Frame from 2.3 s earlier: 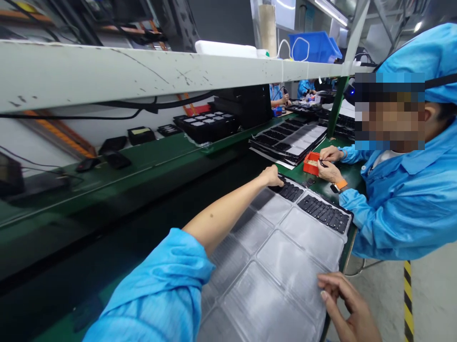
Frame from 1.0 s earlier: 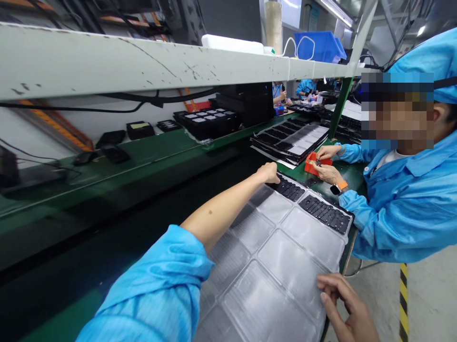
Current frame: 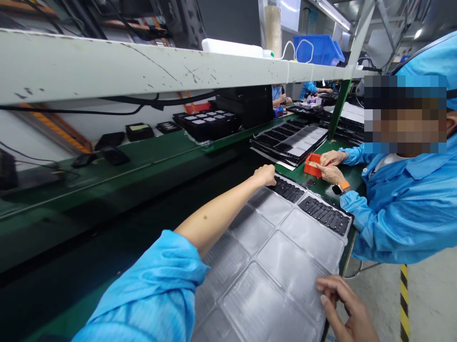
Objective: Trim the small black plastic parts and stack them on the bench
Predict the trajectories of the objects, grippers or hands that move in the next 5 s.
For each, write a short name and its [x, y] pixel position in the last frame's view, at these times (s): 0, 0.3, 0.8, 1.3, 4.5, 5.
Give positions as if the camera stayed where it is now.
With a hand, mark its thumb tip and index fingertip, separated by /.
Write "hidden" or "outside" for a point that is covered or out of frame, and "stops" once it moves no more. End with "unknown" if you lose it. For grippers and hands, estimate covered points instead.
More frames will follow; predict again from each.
left hand: [277, 180]/[275, 175] [276, 179]/[274, 174] [273, 179]/[271, 173] [273, 181]/[271, 176] outside outside

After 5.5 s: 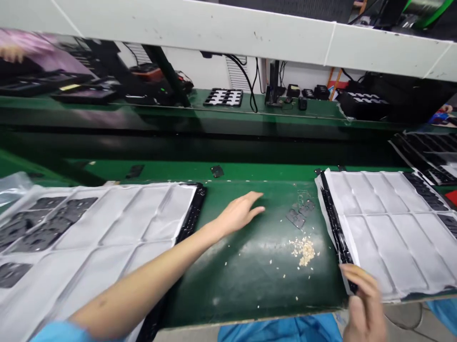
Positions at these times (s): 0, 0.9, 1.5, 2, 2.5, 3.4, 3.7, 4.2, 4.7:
flat black plastic part: [296, 218] [296, 218] [296, 218] [299, 216] [297, 227] [280, 249] [277, 244] [286, 237] [294, 239]
left hand: [261, 212]/[264, 198] [293, 246]/[290, 222] [316, 264]/[311, 234] [298, 221]/[298, 211] [292, 226]/[293, 234] [279, 250]/[285, 251] [276, 246]/[281, 248] [283, 240]/[286, 244] [287, 233]/[296, 243]
right hand: [343, 289]/[335, 272] [292, 284]/[307, 247] [322, 252]/[327, 229] [317, 254]/[311, 248] [317, 241]/[314, 230] [293, 236]/[286, 246] [288, 234]/[281, 245] [304, 240]/[295, 235] [304, 239]/[295, 245]

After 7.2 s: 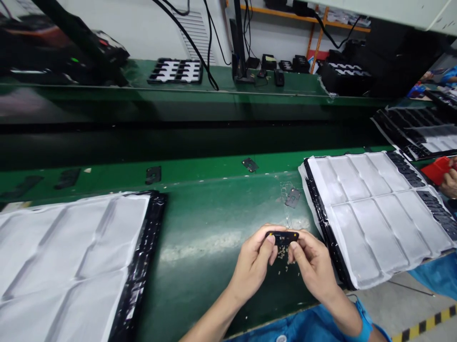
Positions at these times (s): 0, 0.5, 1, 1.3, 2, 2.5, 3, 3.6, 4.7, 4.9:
flat black plastic part: [282, 237] [280, 240] [277, 241] [275, 243] [273, 247] [275, 250] [277, 254] [259, 247] [238, 212] [238, 212]
flat black plastic part: [154, 175] [154, 175] [154, 175] [154, 175] [154, 175] [154, 175] [154, 175] [154, 175] [210, 162] [241, 194]
left hand: [275, 233]/[285, 233] [274, 234]/[285, 235] [270, 237]/[282, 236] [267, 240]/[280, 237] [263, 238]/[275, 240] [265, 245]/[277, 246] [267, 250]/[280, 252] [252, 242]/[255, 245] [226, 166]/[222, 163] [250, 198]/[251, 200]
right hand: [292, 241]/[284, 247] [290, 242]/[279, 237] [287, 243]/[276, 237] [286, 244]/[275, 237] [284, 247]/[276, 244] [286, 246]/[277, 247] [288, 243]/[283, 253] [266, 247]/[268, 251] [275, 251]/[263, 254] [281, 247]/[272, 243]

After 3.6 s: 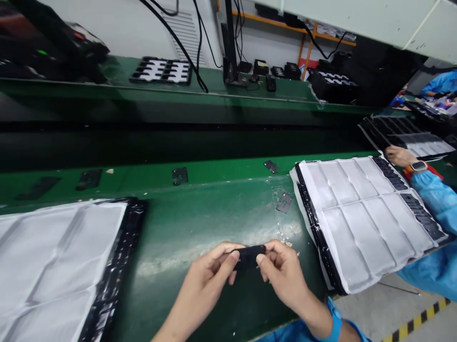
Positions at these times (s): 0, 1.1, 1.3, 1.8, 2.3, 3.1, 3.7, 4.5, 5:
flat black plastic part: [249, 256] [227, 219] stops
flat black plastic part: [180, 176] [197, 167] [230, 201] outside hidden outside [220, 283] [249, 260] [218, 282]
left hand: [241, 251]/[245, 254] [215, 171]/[210, 168] [240, 204]/[241, 207] [283, 282]/[278, 303] [287, 298]/[280, 325] [290, 301]/[288, 318] [265, 272]/[261, 285] [271, 260]/[267, 274] [244, 255]/[260, 268]
right hand: [257, 255]/[258, 260] [266, 259]/[253, 263] [272, 254]/[262, 251] [285, 279]/[270, 276] [293, 288]/[279, 297] [293, 288]/[280, 297] [269, 268]/[255, 270] [282, 253]/[274, 247] [273, 260]/[267, 262]

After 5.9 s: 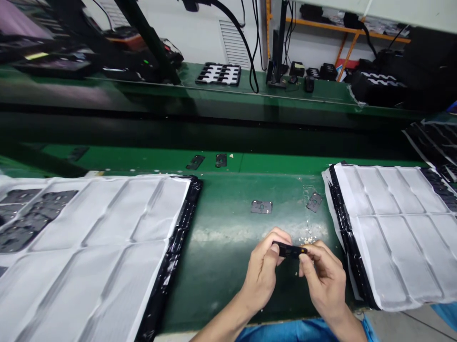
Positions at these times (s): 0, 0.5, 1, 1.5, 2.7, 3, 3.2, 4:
flat black plastic part: [290, 250] [292, 250] [296, 242] [292, 241] [291, 244] [290, 244] [288, 245] [289, 250]
left hand: [278, 241]/[290, 256] [280, 241]/[292, 256] [279, 243]/[287, 243] [282, 236]/[289, 236] [284, 238]/[293, 239] [282, 239]/[292, 239] [280, 239]/[290, 240] [281, 244]/[292, 245]
right hand: [303, 256]/[296, 253] [305, 254]/[299, 252] [308, 243]/[305, 246] [305, 246]/[301, 246] [303, 245]/[300, 247] [302, 246]/[298, 247] [300, 248]/[296, 250] [300, 244]/[293, 246]

